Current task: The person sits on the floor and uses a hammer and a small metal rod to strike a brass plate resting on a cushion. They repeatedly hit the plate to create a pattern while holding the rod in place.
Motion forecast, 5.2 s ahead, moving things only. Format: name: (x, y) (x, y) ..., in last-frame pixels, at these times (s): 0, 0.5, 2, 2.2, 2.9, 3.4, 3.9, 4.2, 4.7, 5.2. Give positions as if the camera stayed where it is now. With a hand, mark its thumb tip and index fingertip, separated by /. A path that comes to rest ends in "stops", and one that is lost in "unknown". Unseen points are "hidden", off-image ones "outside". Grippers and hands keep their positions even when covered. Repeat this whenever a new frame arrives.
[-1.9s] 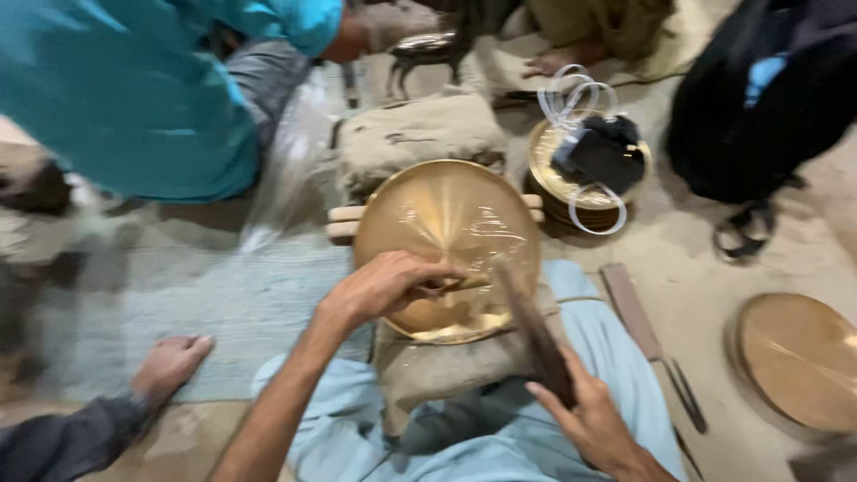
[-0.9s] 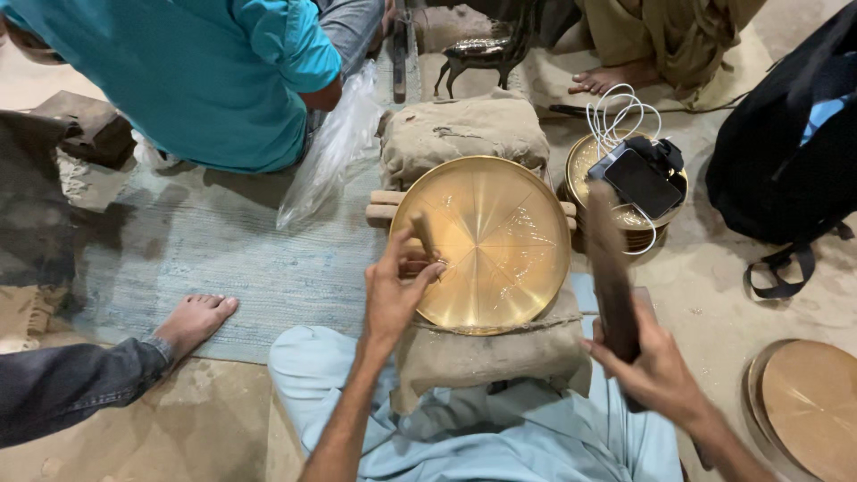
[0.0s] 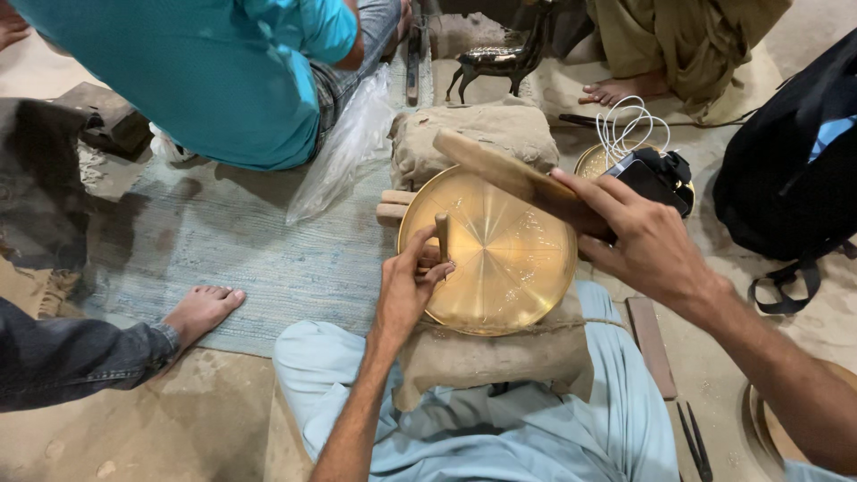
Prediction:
long wooden mallet stick: (542, 191) (540, 212) (566, 203) (546, 177) (541, 182) (538, 182) (528, 191) (523, 183) (535, 193) (534, 204)
small metal chisel rod: (443, 242) (446, 245) (442, 241) (439, 243) (434, 248) (431, 253) (430, 258) (430, 261) (429, 264) (429, 268)
left hand: (453, 266)/(441, 225) (455, 267)/(441, 228) (448, 265)/(435, 229) (449, 265)/(434, 230) (448, 268)/(429, 237) (446, 269)/(423, 237) (447, 274)/(422, 244) (447, 274)/(421, 245) (449, 276)/(424, 254) (449, 278)/(425, 262)
right hand: (580, 243)/(560, 167) (590, 253)/(556, 189) (577, 214)/(533, 176) (553, 210)/(519, 177) (561, 195)/(517, 156) (562, 203)/(512, 152) (550, 193)/(495, 164) (539, 184)/(492, 153) (541, 197)/(483, 178) (529, 209)/(475, 190)

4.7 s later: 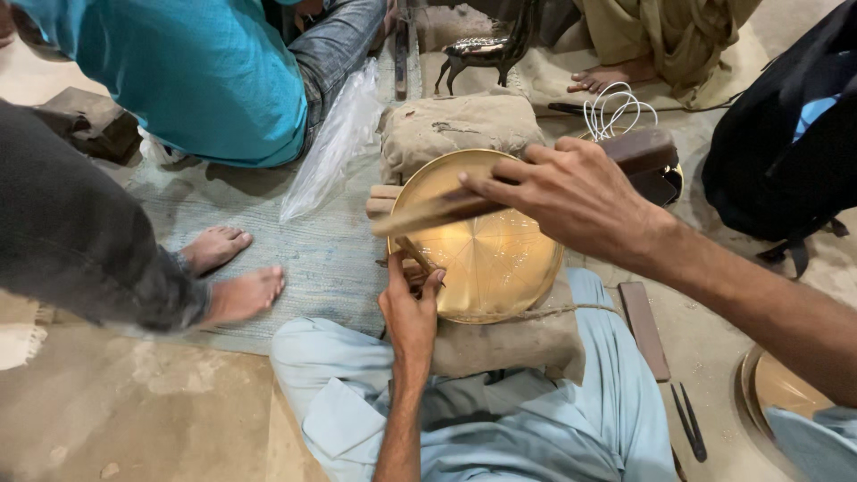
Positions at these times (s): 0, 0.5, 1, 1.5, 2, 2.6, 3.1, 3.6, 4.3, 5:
long wooden mallet stick: (520, 185) (519, 196) (480, 189) (476, 194) (514, 188) (499, 200) (516, 206) (519, 207) (556, 188) (500, 189)
small metal chisel rod: (419, 260) (419, 264) (421, 269) (422, 271) (424, 273) (427, 276) (429, 281) (433, 282) (440, 269) (443, 272)
left hand: (440, 271)/(414, 251) (440, 274)/(415, 259) (442, 276)/(417, 257) (444, 278)/(422, 271) (445, 280)/(419, 273) (452, 282)/(420, 272) (454, 286)/(422, 276) (456, 286)/(421, 272) (461, 282)/(439, 259) (465, 285)/(441, 265)
right hand: (526, 189)/(467, 173) (514, 201)/(460, 185) (513, 199)/(455, 160) (505, 197)/(456, 167) (493, 208)/(446, 190) (489, 203)/(440, 198) (497, 220)/(446, 202) (491, 227)/(445, 206) (551, 191)/(486, 181) (518, 192)/(476, 161)

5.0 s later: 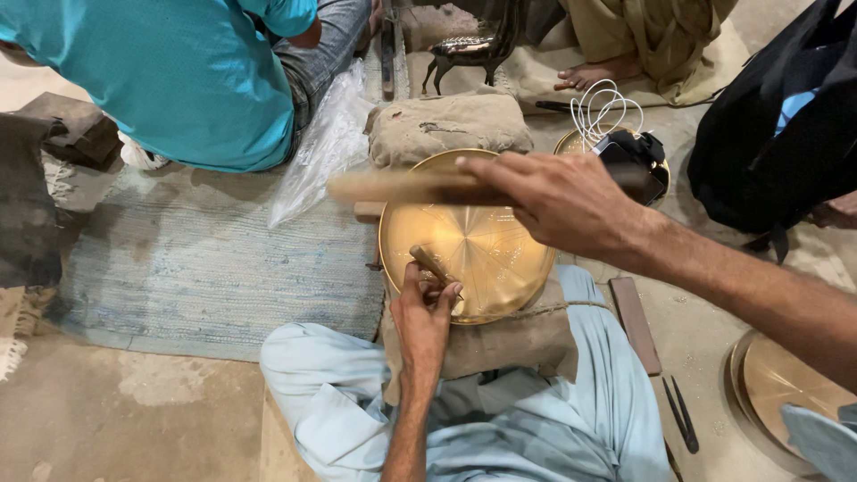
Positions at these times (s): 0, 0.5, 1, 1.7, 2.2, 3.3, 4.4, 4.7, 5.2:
long wooden mallet stick: (493, 186) (512, 195) (529, 188) (495, 189) (530, 195) (531, 200) (558, 189) (560, 191) (517, 168)
small metal chisel rod: (435, 270) (436, 272) (436, 271) (440, 276) (442, 278) (443, 282) (426, 236) stops
left hand: (457, 283)/(432, 264) (459, 283)/(433, 269) (460, 286)/(433, 270) (466, 288)/(437, 272) (469, 290)/(438, 275) (472, 296)/(438, 277) (443, 253)/(413, 219) (444, 253)/(418, 223) (445, 252)/(419, 224)
right hand: (510, 189)/(468, 159) (513, 195)/(454, 180) (521, 199)/(472, 183) (518, 189)/(458, 158) (514, 201)/(469, 188) (510, 217)/(483, 193) (578, 203)/(529, 162) (579, 205)/(530, 164) (552, 194)/(513, 135)

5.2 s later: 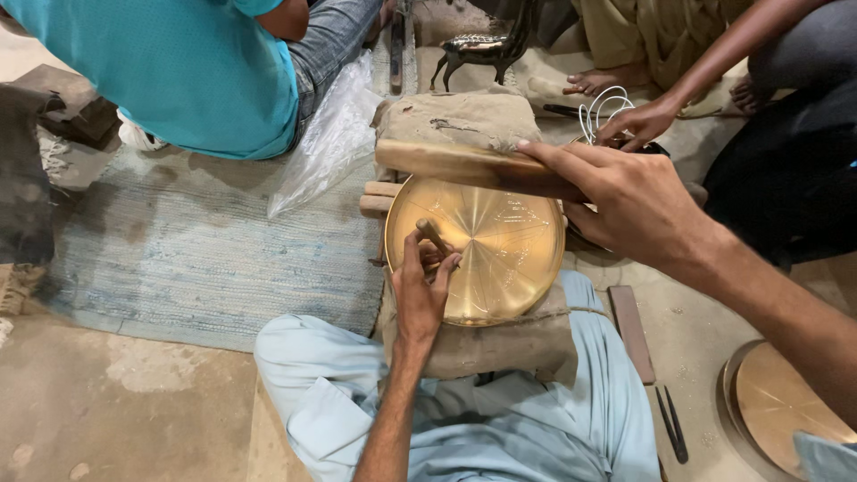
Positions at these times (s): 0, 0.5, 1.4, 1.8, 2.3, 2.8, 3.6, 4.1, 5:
long wooden mallet stick: (536, 175) (538, 172) (527, 154) (530, 159) (573, 189) (571, 202) (541, 156) (572, 197) (566, 195)
small metal chisel rod: (438, 241) (441, 237) (450, 237) (451, 240) (453, 242) (457, 246) (453, 247) (456, 248) (461, 252)
left hand: (455, 255)/(431, 225) (459, 256)/(437, 226) (465, 258)/(445, 224) (465, 261)/(445, 226) (467, 264)/(447, 227) (468, 265)/(450, 228) (467, 268)/(447, 232) (468, 271)/(451, 235) (468, 273)/(458, 238)
right hand: (569, 204)/(535, 142) (543, 174)/(511, 142) (573, 189)/(543, 133) (584, 186)/(550, 127) (577, 193)/(537, 165) (582, 203)/(542, 177) (590, 200)/(566, 138) (576, 199)/(541, 164) (574, 203)/(550, 171)

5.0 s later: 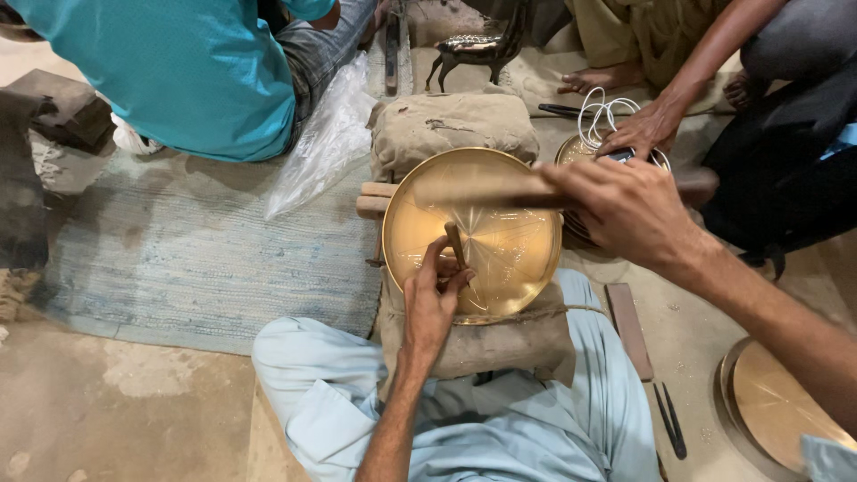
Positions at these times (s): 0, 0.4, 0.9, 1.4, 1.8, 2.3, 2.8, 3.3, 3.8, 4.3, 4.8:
long wooden mallet stick: (562, 191) (543, 158) (551, 185) (571, 198) (550, 180) (574, 193) (586, 209) (581, 210) (580, 209) (579, 212) (591, 172)
small metal chisel rod: (458, 249) (458, 249) (458, 250) (459, 254) (461, 254) (457, 256) (456, 261) (461, 227) (466, 230) stops
left hand: (465, 270)/(455, 236) (468, 272)/(453, 239) (469, 273)/(454, 241) (468, 277)/(452, 242) (471, 279)/(453, 243) (471, 278)/(452, 244) (463, 276)/(458, 244) (466, 254)/(457, 214) (466, 256)/(462, 218) (469, 257)/(466, 217) (470, 257)/(470, 217)
right hand: (570, 199)/(546, 168) (567, 208)/(551, 151) (568, 200)/(540, 158) (575, 208)/(540, 175) (575, 204)/(544, 151) (575, 201)/(538, 167) (599, 222)/(557, 181) (607, 248)/(596, 190) (600, 241)/(577, 185) (598, 245)/(582, 202) (590, 222)/(602, 162)

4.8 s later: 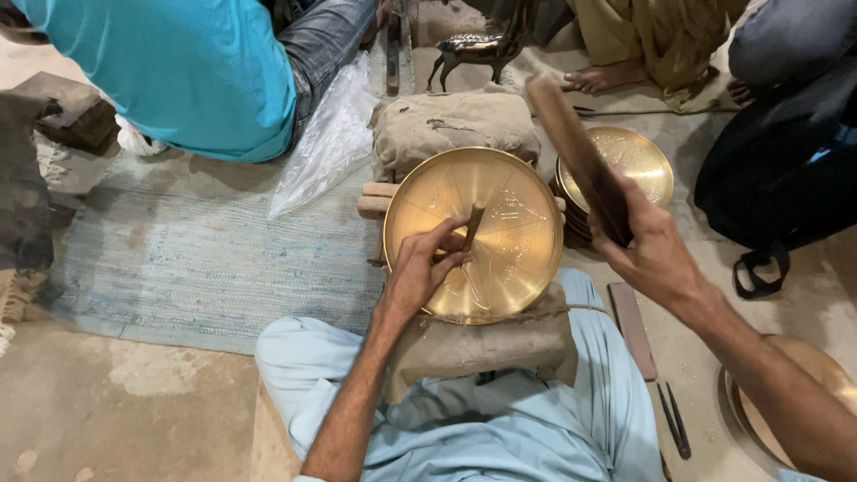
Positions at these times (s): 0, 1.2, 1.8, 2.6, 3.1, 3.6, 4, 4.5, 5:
long wooden mallet stick: (589, 171) (597, 260) (577, 271) (616, 281) (641, 281) (618, 289) (584, 292) (578, 253) (570, 226)
small metal chisel rod: (471, 230) (488, 242) (490, 250) (497, 258) (499, 259) (499, 263) (494, 259) (433, 246) (433, 245)
left hand: (469, 257)/(469, 218) (472, 268)/(488, 229) (470, 273)/(491, 234) (474, 281)/(500, 244) (472, 279)/(501, 246) (469, 279)/(498, 249) (465, 277)/(494, 244) (444, 269)/(423, 231) (443, 269)/(426, 232)
right hand: (589, 222)/(599, 162) (600, 293)/(596, 239) (597, 308)/(594, 264) (594, 303)/(604, 288) (604, 304)/(629, 277) (606, 307)/(618, 289) (602, 322)/(600, 284) (590, 291)/(591, 235) (585, 254)/(552, 204)

